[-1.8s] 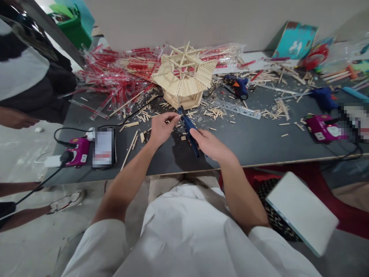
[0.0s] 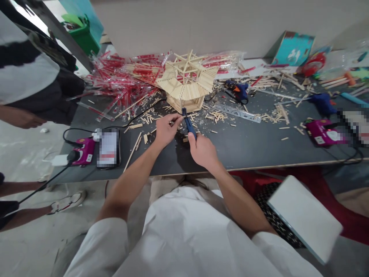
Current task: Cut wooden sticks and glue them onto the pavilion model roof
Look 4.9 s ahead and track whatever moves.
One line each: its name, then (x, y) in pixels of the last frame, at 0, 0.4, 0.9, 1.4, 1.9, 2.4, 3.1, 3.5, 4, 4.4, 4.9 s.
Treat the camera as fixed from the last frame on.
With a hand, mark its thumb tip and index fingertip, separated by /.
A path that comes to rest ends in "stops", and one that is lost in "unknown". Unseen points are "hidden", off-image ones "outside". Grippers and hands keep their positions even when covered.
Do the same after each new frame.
blue-handled cutting pliers: (189, 125) (192, 121) (205, 124) (247, 120) (246, 129) (250, 129) stops
short wooden stick: (184, 116) (183, 116) (182, 119) (184, 122) stops
left hand: (183, 118)/(182, 121) (182, 117)/(182, 119) (181, 121)/(181, 122) (185, 133)/(184, 135) (185, 126)/(185, 127) (185, 123)/(184, 123) (185, 124)/(185, 124) (187, 126)/(189, 122) (189, 128)/(189, 124) (186, 126)/(188, 122) (185, 127)/(187, 128)
right hand: (190, 134)/(192, 141) (192, 133)/(195, 140) (206, 134)/(208, 142) (245, 131)/(252, 135) (242, 136)/(260, 133) (210, 123)/(209, 120) (187, 120)/(186, 123) (187, 122)/(188, 126) stops

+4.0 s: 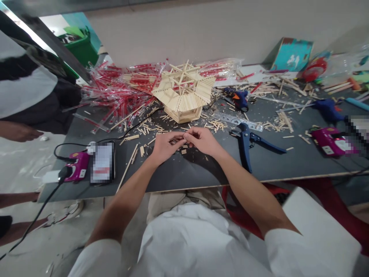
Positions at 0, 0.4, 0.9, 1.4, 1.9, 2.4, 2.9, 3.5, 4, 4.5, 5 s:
blue-handled cutting pliers: (250, 140) (250, 140) (250, 140) (249, 140) (226, 143) (188, 143) (187, 144) (185, 142) (185, 142) (186, 140) (186, 138)
short wooden stick: (184, 135) (183, 134) (183, 136) (181, 134) (180, 133) (180, 132) (178, 129) (178, 129) (177, 128) (179, 126) hidden
left hand: (186, 140)/(186, 135) (183, 138)/(185, 133) (182, 139)/(185, 139) (182, 134)/(183, 138) (184, 132)/(185, 138) (183, 133)/(183, 141) (179, 131)/(179, 142) (177, 130)/(178, 141) (177, 129)/(177, 140) (179, 128)/(179, 137) (180, 128)/(179, 137)
right hand: (183, 135)/(186, 139) (182, 135)/(186, 137) (184, 136)/(187, 139) (241, 149)/(264, 137) (230, 146)/(231, 157) (193, 148)/(190, 153) (189, 155)/(188, 149) (189, 154)/(189, 149) (188, 152)/(189, 148) (189, 150)/(189, 148) (190, 147)/(190, 155)

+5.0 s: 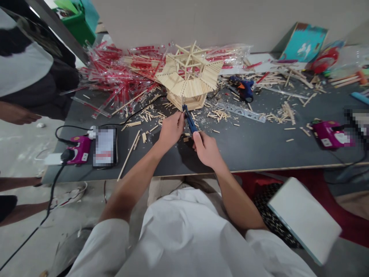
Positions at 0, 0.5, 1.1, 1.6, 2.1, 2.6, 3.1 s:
right hand: (195, 133)/(193, 142) (196, 132)/(193, 144) (196, 133)/(194, 143) (195, 134)/(194, 142) (196, 134)/(195, 143) (195, 133)/(194, 142) (200, 135)/(201, 141)

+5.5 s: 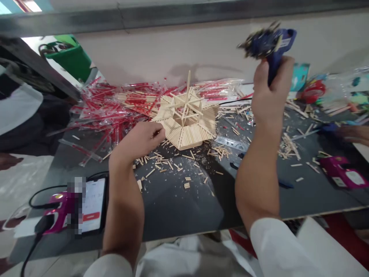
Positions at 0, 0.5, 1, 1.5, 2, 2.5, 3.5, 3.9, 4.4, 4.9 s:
blue hot glue gun with orange trigger: (271, 45) (239, 78) (234, 79) (229, 81) (230, 82) (229, 82) (255, 91) (246, 123) hidden hidden
left hand: (166, 132)/(159, 142) (168, 127)/(171, 133) (172, 126)/(173, 122) (173, 126)/(174, 124) (173, 127)/(173, 126) (172, 127)/(173, 126) (174, 129)/(174, 129) (176, 132)/(177, 131) (182, 136)/(181, 124) (184, 132)/(178, 123)
right hand: (262, 67)/(261, 66) (224, 100)/(242, 85) (230, 95)/(241, 85) (229, 97)/(240, 89) (229, 97)/(239, 89) (229, 97)/(241, 89) (247, 104)/(257, 99) (238, 116)/(247, 118) (190, 133)/(187, 131) (185, 130)/(186, 136)

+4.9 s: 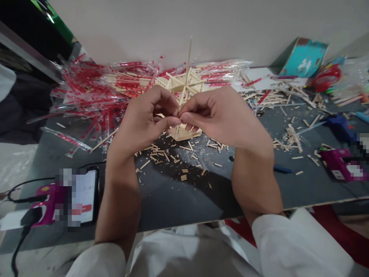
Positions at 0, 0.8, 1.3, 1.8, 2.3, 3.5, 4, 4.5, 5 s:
short wooden stick: (179, 118) (179, 117) (186, 104) (185, 116) (183, 123) (184, 110) (189, 113) (228, 86) (200, 82)
left hand: (181, 120)/(175, 109) (177, 118)/(173, 111) (184, 116)/(179, 106) (186, 120)/(179, 107) (185, 128)/(180, 114) (182, 114)/(180, 115) (189, 111)/(182, 117) (162, 130)/(170, 131) (155, 123)/(155, 126)
right hand: (182, 117)/(183, 124) (186, 111)/(181, 116) (193, 104)/(189, 107) (188, 118)/(187, 118) (193, 121)/(190, 128) (184, 113)/(185, 114) (185, 121)/(192, 118) (229, 76)/(231, 76) (206, 88)/(212, 93)

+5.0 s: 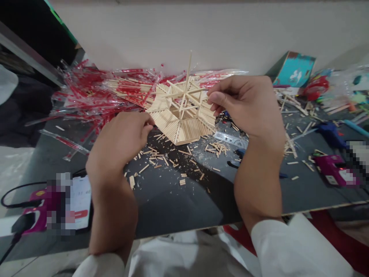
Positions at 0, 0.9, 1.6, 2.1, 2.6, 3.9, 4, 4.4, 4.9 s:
short wooden stick: (199, 91) (189, 98) (197, 91) (201, 101) (198, 105) stops
left hand: (155, 128)/(156, 131) (183, 102)/(183, 103) (181, 108)/(183, 109) (186, 112)/(183, 106) stops
right hand: (205, 96)/(210, 101) (184, 96)/(191, 101) (201, 93)/(209, 100) (208, 98)/(208, 101) (202, 102)/(204, 104) (209, 98)/(208, 100) (209, 100)/(206, 99) (204, 104)/(202, 103) (205, 103)/(200, 104)

